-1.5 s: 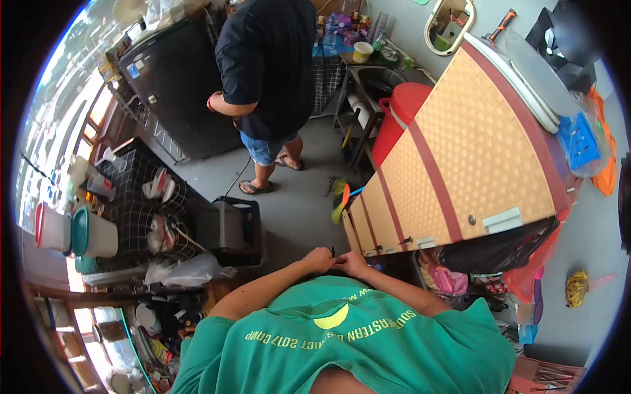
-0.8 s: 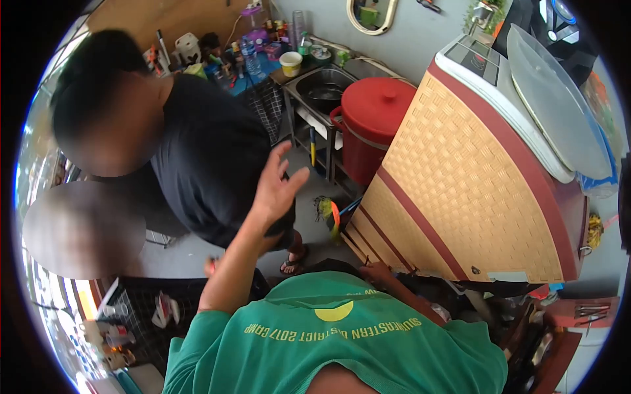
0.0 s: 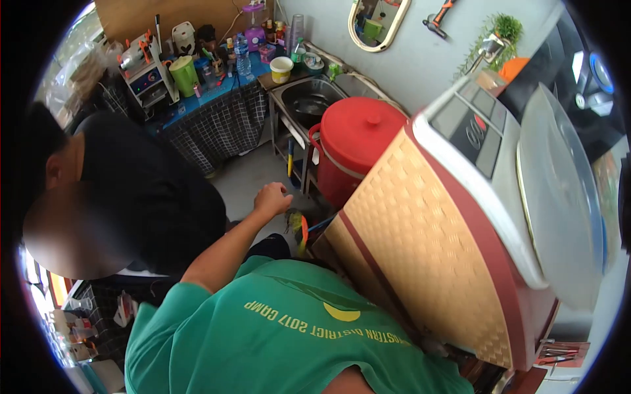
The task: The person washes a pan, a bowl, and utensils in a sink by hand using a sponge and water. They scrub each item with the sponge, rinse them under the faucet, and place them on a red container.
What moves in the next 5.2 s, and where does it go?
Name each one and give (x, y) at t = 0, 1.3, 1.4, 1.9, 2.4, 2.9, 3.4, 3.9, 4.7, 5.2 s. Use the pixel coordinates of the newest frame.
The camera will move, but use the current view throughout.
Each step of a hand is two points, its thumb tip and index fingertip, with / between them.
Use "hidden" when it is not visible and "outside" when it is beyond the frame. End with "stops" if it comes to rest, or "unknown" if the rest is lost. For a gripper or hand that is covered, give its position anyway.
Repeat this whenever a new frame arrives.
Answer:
black round pan: (310, 107) (310, 88) (309, 88) (302, 81) (312, 85) (304, 88) (304, 81) (308, 86) (308, 79) (317, 77)
worn yellow sponge: hidden hidden hidden hidden (283, 66) (293, 80) (304, 98) (329, 95) (314, 100) (306, 96)
left hand: (289, 193)/(281, 188) (305, 74)/(304, 78) (304, 74)/(303, 77) (283, 76)/(283, 77) (287, 62)/(287, 63) (284, 69)/(284, 68) (301, 97)/(307, 98) (328, 95)/(332, 94) (315, 97)/(318, 99) (307, 94)/(309, 97)
right hand: (336, 283)/(337, 285) (304, 173)/(309, 181) (303, 150)/(308, 157) (300, 96)/(296, 106) (304, 97)/(303, 99) (297, 99)/(295, 102) (298, 93)/(301, 96) (302, 99)/(308, 103) (306, 91)/(309, 93) (314, 87)/(316, 90)

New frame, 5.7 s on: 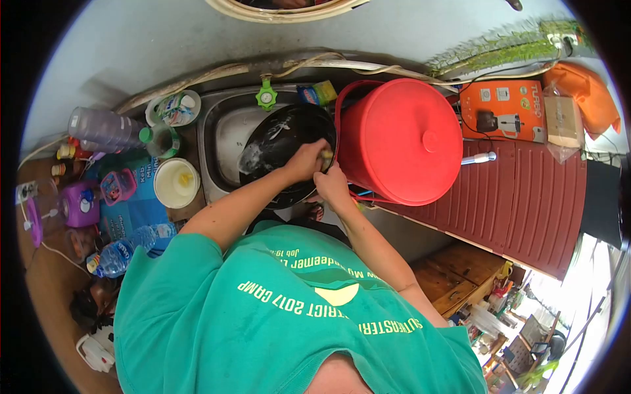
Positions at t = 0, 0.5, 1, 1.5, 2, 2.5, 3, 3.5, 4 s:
black round pan: (287, 153) (292, 143) (299, 142) (295, 138) (297, 135) (286, 137) (282, 144) (272, 145) (287, 141)
worn yellow sponge: (325, 156) (307, 147) (275, 137) (288, 170) (294, 170) (300, 170) (281, 180) (310, 115) (325, 156)
left hand: (318, 154)/(326, 143) (303, 149)/(303, 139) (272, 136)/(273, 133) (282, 171)/(282, 165) (272, 159)/(267, 155) (295, 170)/(293, 168) (276, 180)/(286, 176) (313, 114)/(310, 120) (323, 153)/(321, 155)
right hand: (317, 172)/(327, 157) (324, 165)/(330, 150) (330, 168)/(331, 154) (325, 159)/(326, 151) (322, 162)/(321, 154) (314, 161)/(314, 155) (317, 167)/(311, 160) (307, 170)/(302, 161) (319, 170)/(314, 163)

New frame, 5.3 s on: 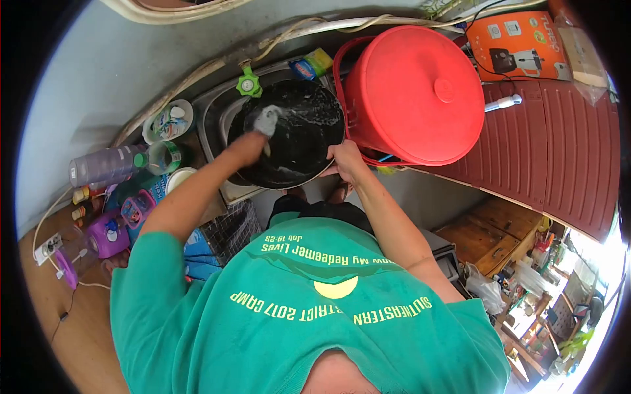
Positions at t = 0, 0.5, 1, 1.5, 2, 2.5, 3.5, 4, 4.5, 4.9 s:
black round pan: (287, 134) (283, 127) (274, 134) (290, 124) (282, 121) (286, 130) (289, 120) (289, 128) (275, 123) (257, 134)
worn yellow sponge: (265, 148) (291, 139) (323, 129) (297, 149) (280, 105) (280, 108) (225, 152) (186, 184) stops
left hand: (258, 146)/(264, 140) (264, 153)/(261, 152) (313, 135)/(325, 126) (302, 146)/(293, 147) (279, 106)/(278, 104) (276, 118)/(280, 114) (224, 154)/(219, 155) (230, 115)/(215, 98) (243, 71)/(254, 83) (259, 105)/(256, 96)
right hand: (326, 151)/(323, 145) (325, 141)/(323, 137) (319, 145)/(315, 141) (329, 135)/(326, 135) (322, 138)/(317, 129) (331, 140)/(325, 134) (328, 137)/(322, 132) (323, 142)/(321, 130) (314, 146)/(309, 142) (301, 147)/(297, 146)

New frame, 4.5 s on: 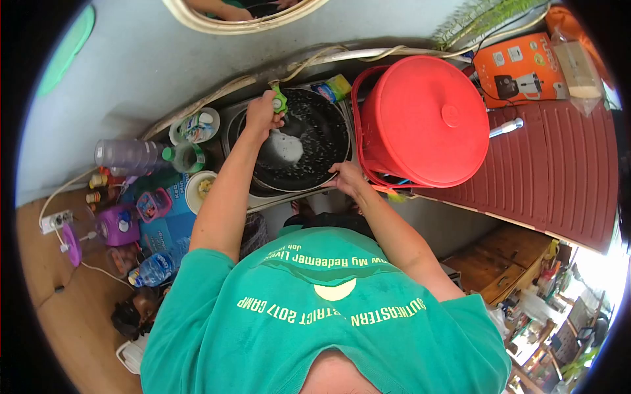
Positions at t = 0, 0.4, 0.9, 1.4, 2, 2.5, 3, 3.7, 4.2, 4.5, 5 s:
black round pan: (296, 140) (279, 148) (292, 142) (301, 141) (302, 137) (291, 143) (268, 129) (271, 135) (287, 142) (289, 134) (291, 135)
left hand: (273, 88)/(281, 100) (282, 122)/(280, 114) (286, 135)/(291, 128) (293, 153)/(292, 147) (326, 143)/(331, 136) (254, 134)/(250, 131) (234, 133)/(224, 124) (233, 146)/(222, 136) (277, 152)/(271, 130) (317, 150)/(322, 144) (298, 153)/(299, 151)
right hand: (331, 164)/(326, 160) (318, 164)/(315, 163) (326, 157)/(323, 157) (328, 154)/(329, 155) (327, 150)/(326, 152) (336, 148)/(334, 152) (295, 134)/(299, 131) (310, 155)/(311, 140) (327, 156)/(326, 146) (328, 149)/(325, 137) (326, 151)/(325, 140)

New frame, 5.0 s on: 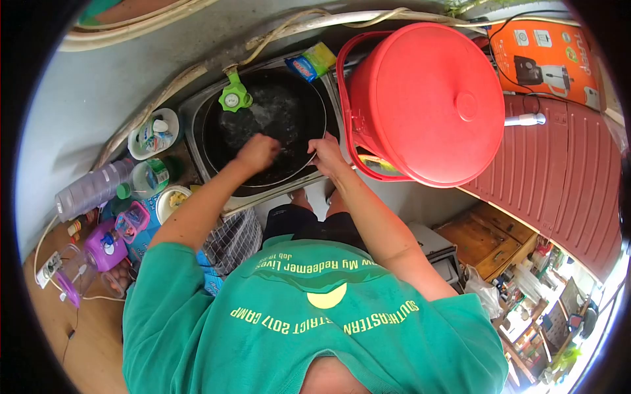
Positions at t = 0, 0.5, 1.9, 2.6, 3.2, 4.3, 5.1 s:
black round pan: (263, 128) (262, 134) (259, 132) (271, 126) (270, 131) (272, 138) (237, 190)
left hand: (274, 147)/(276, 144) (257, 136)/(251, 132) (298, 126)/(302, 118) (281, 165)/(285, 159) (290, 161)/(295, 156) (269, 180)/(261, 182) (216, 261)/(221, 247)
right hand: (307, 145)/(306, 129) (305, 152)/(304, 134) (298, 149)/(296, 133) (302, 151)/(303, 129) (303, 157)/(306, 138) (312, 149)/(308, 143) (281, 146)/(273, 150)

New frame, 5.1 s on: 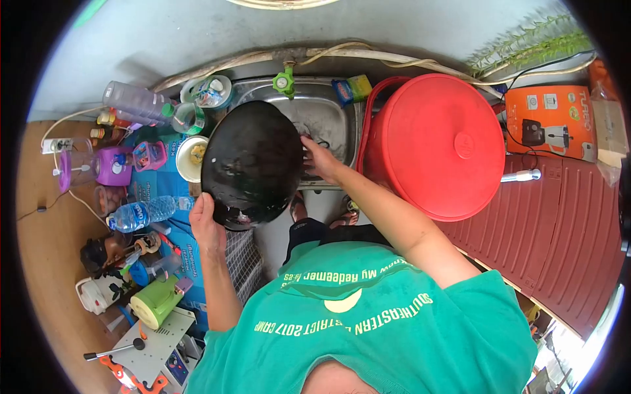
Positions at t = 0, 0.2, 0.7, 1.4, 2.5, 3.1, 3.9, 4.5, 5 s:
black round pan: (252, 164) (262, 160) (299, 130) (324, 128) (430, 137) (460, 145) stops
left hand: (212, 191)/(222, 183) (215, 178)/(227, 166) (248, 132)/(257, 132) (277, 102)/(290, 109) (398, 106)/(386, 93) (407, 112)/(396, 98) (271, 149)/(271, 151) (277, 147)/(276, 148) (280, 149)/(279, 150)
right hand: (303, 132)/(295, 140) (306, 121)/(296, 128) (338, 104)/(337, 106) (367, 118)/(355, 122) (501, 168)/(483, 154) (491, 175)/(511, 176) (315, 161)/(321, 160) (320, 160)/(327, 162) (319, 145)/(320, 147)

